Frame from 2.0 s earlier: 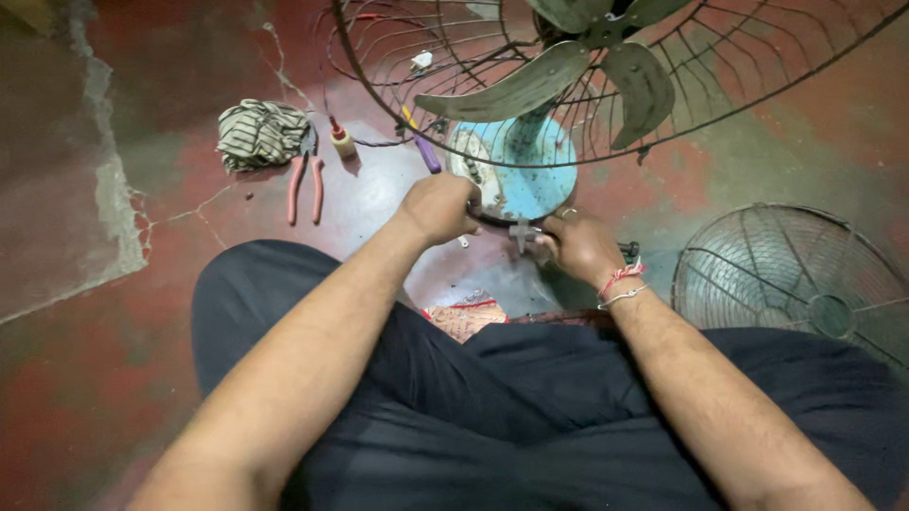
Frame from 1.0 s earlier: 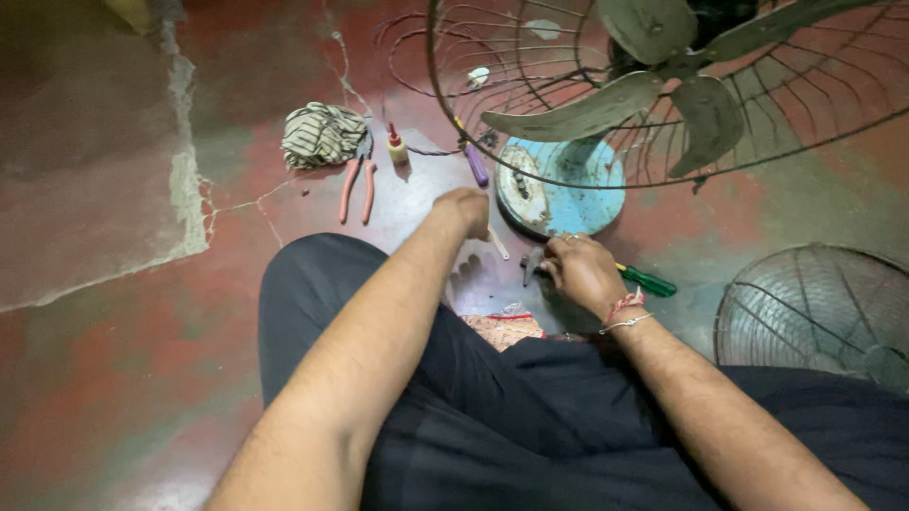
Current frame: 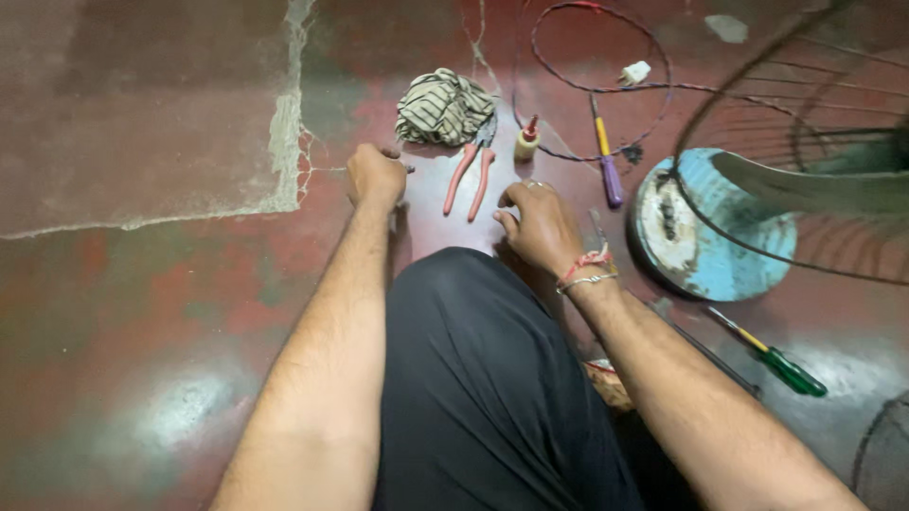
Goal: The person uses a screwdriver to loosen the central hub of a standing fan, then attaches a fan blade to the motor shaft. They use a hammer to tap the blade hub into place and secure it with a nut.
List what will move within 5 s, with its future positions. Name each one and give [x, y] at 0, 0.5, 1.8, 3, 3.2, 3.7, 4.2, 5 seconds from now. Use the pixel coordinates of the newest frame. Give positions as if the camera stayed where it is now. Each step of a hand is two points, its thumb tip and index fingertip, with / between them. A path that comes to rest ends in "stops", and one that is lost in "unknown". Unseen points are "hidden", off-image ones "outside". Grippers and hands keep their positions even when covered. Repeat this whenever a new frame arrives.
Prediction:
small dark screw: [411, 169] [411, 169] [624, 248] [877, 288] [890, 292] [908, 307] outside outside
left hand: [399, 163]/[392, 156] [415, 188]/[404, 172] [608, 245]/[607, 233] [818, 286]/[825, 275] [821, 289]/[834, 253] [844, 302]/[867, 260] [854, 308]/[882, 266] [857, 305]/[886, 265]
right hand: [495, 216]/[507, 207] [439, 183]/[436, 163] [622, 255]/[620, 237] [856, 297]/[863, 281] [853, 302]/[867, 280] [863, 311]/[864, 290] stops

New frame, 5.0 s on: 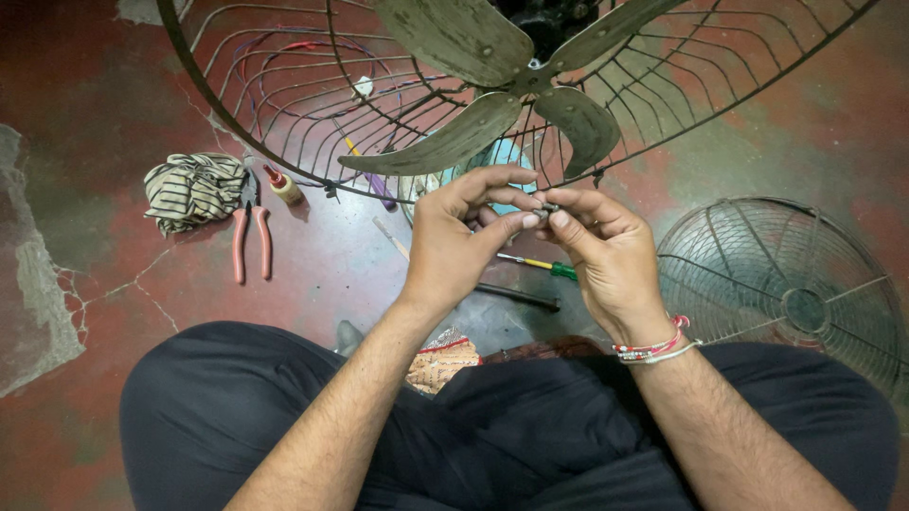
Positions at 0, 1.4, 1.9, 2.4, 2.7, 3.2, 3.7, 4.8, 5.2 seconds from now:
small dark screw: [548, 209] [514, 239] [537, 182] outside [534, 17] [531, 22] [536, 27] [540, 22] [542, 19]
metal fan blade assembly: [531, 82] [531, 82] [531, 82] [515, 62] [518, 65] [520, 62] stops
left hand: [531, 217]/[532, 176] [514, 237]/[516, 232] [532, 181]/[528, 177] [491, 96]/[459, 74] [487, 98]/[473, 84] [486, 96]/[472, 75] stops
right hand: [560, 218]/[551, 199] [527, 239]/[523, 233] [547, 188]/[541, 172] [556, 2]/outside [555, 6]/outside [545, 19]/outside [550, 18]/outside [553, 27]/outside [553, 17]/outside

